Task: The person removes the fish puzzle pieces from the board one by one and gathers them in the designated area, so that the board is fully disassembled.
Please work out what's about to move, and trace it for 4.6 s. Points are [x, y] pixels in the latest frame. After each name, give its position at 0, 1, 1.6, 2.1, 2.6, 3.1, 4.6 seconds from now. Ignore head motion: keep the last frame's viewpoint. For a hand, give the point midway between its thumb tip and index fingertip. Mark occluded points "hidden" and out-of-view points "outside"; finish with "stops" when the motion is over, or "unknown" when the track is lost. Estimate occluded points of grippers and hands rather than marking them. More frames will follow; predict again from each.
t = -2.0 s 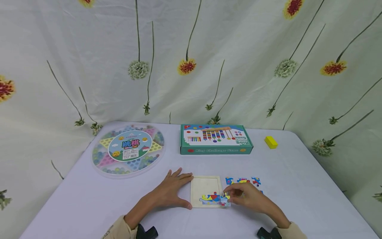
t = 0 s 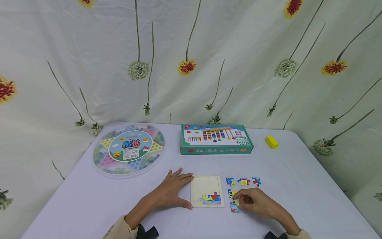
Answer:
right hand: [228, 203] [222, 196] [208, 194] [203, 194] [203, 198] stops

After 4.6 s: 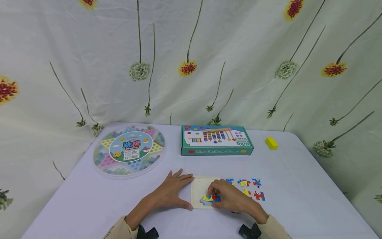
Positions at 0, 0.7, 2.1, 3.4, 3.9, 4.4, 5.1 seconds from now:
yellow and blue puzzle piece: [207, 200] [206, 200] [211, 196] [230, 195] [236, 198] [242, 201] [249, 206]
right hand: [203, 200] [202, 199] [207, 193] [226, 196] [232, 197] [237, 201] [244, 206]

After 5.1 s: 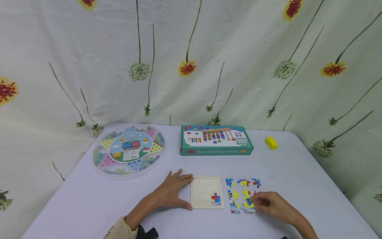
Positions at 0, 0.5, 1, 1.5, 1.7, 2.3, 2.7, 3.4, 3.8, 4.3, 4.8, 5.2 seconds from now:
right hand: [244, 205] [245, 207] [244, 207] [242, 203] [234, 196] [209, 195] [207, 198] stops

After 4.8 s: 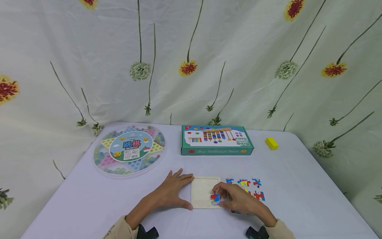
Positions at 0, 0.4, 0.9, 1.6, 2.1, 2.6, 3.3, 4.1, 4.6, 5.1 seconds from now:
red and blue corner puzzle piece: [215, 198] [216, 197] [216, 197] [224, 197] [235, 197] [246, 200] [257, 205] [265, 210] stops
right hand: [208, 198] [207, 197] [208, 197] [216, 197] [227, 197] [238, 200] [248, 203] [256, 208] stops

